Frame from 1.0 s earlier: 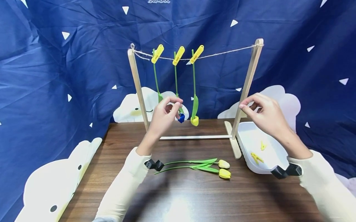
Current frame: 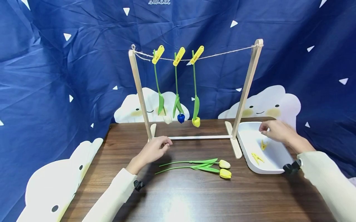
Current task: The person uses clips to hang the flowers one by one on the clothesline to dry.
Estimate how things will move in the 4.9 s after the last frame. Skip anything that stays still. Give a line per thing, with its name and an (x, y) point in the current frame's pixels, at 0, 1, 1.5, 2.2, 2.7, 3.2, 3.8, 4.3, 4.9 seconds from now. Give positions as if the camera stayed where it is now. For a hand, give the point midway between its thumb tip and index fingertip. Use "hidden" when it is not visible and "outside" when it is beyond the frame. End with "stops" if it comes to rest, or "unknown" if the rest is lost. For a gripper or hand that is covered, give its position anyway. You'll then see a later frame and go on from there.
pale yellow tulip: (199, 162) (199, 162) (200, 160) (200, 157) (201, 154) (201, 151) (204, 144) (199, 136) (203, 126)
yellow clothespin: (263, 146) (263, 146) (261, 146) (259, 139) (258, 136) (258, 136) (255, 128) (248, 122) (238, 115)
left hand: (174, 144) (168, 163) (169, 160) (172, 150) (176, 143) (179, 135) (189, 131) (195, 125) (207, 112)
right hand: (264, 132) (269, 143) (267, 148) (264, 142) (259, 137) (260, 138) (254, 131) (249, 125) (239, 114)

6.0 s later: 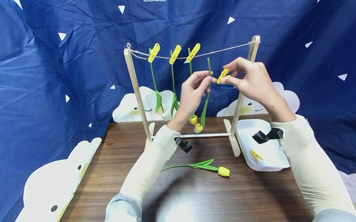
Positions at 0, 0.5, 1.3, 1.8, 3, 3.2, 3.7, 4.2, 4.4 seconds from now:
pale yellow tulip: (207, 101) (209, 93) (210, 89) (206, 88) stops
yellow clothespin: (223, 76) (223, 58) (217, 49) (214, 49) (209, 52) stops
left hand: (215, 76) (216, 68) (215, 63) (214, 64) (212, 63) (211, 63) (212, 66) (208, 72) (207, 78)
right hand: (227, 75) (228, 56) (223, 46) (220, 45) (214, 47) (214, 45) (219, 41) (234, 48) (235, 62)

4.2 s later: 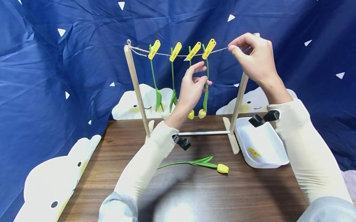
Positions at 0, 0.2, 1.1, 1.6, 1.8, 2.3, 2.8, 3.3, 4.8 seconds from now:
bright yellow tulip: (195, 163) (195, 163) (195, 163) (195, 163) (195, 163) (195, 163) (197, 163) (200, 160) (206, 155)
yellow clothespin: (255, 153) (255, 153) (255, 153) (255, 153) (255, 153) (255, 153) (256, 153) (254, 147) (251, 124)
left hand: (209, 70) (207, 75) (179, 107) (174, 127) (172, 137) (164, 167) (161, 167) (166, 162) (179, 144)
right hand: (234, 46) (235, 60) (248, 105) (253, 124) (254, 130) (256, 146) (257, 152) (257, 147) (250, 127)

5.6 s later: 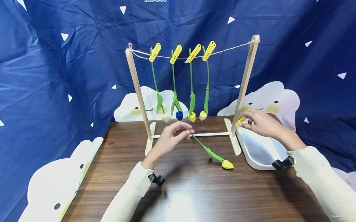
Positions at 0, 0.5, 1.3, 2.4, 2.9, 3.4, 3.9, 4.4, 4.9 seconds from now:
bright yellow tulip: (207, 149) (210, 139) (216, 117) (226, 93) (228, 91) (228, 88) (228, 89) (229, 92) (226, 88)
yellow clothespin: (241, 121) (237, 119) (233, 96) (241, 43) (238, 45) (230, 47) (230, 47) (230, 47) (230, 44)
left hand: (194, 130) (204, 121) (225, 97) (236, 59) (235, 57) (237, 56) (233, 57) stops
right hand: (243, 123) (241, 120) (239, 95) (248, 38) (244, 38) (237, 42) (236, 40) (235, 40) (235, 35)

